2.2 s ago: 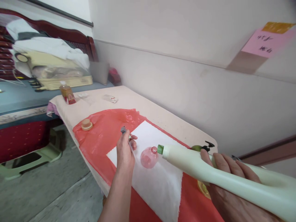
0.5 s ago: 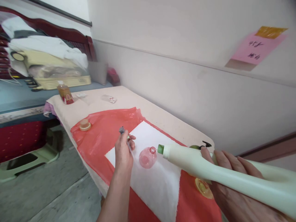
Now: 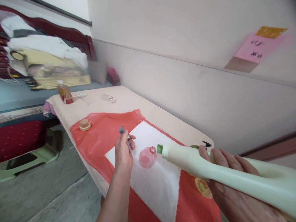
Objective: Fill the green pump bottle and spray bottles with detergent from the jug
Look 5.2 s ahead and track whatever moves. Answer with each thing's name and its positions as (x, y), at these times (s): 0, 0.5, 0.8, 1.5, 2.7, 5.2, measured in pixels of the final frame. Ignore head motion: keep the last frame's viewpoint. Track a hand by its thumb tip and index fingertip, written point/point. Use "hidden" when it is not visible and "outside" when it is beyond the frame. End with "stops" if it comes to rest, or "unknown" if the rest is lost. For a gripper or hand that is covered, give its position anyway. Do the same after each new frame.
white detergent jug with green spout: (244, 176) (240, 171) (239, 169) hidden (225, 144) (174, 128)
right hand: (224, 176)/(204, 152) (218, 171)/(197, 147) (218, 169)/(195, 149) unknown

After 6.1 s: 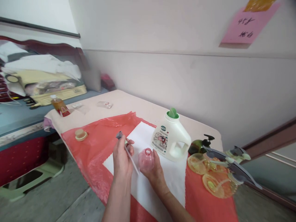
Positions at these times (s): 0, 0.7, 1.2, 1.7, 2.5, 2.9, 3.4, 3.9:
pink translucent spray bottle: hidden (165, 184) (201, 184) (211, 191) (195, 182) (188, 178) (189, 180) (189, 185)
grey spray trigger head with tube: (122, 138) (134, 138) (167, 150) (168, 150) (156, 147) (151, 147) (154, 147) (155, 147)
left hand: (124, 135)/(127, 140) (136, 138)/(141, 142) (171, 152)/(175, 156) (173, 154)/(176, 158) (161, 149)/(161, 153) (157, 148)/(158, 152) (159, 148)/(159, 152) (161, 148)/(160, 153)

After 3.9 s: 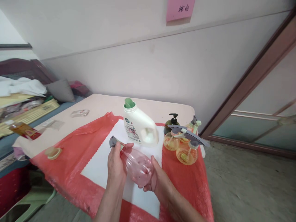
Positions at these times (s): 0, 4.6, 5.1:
pink translucent spray bottle: (138, 167) (170, 178) (170, 178)
grey spray trigger head with tube: (115, 142) (172, 157) (172, 157)
left hand: (119, 142)/(124, 145) outside outside

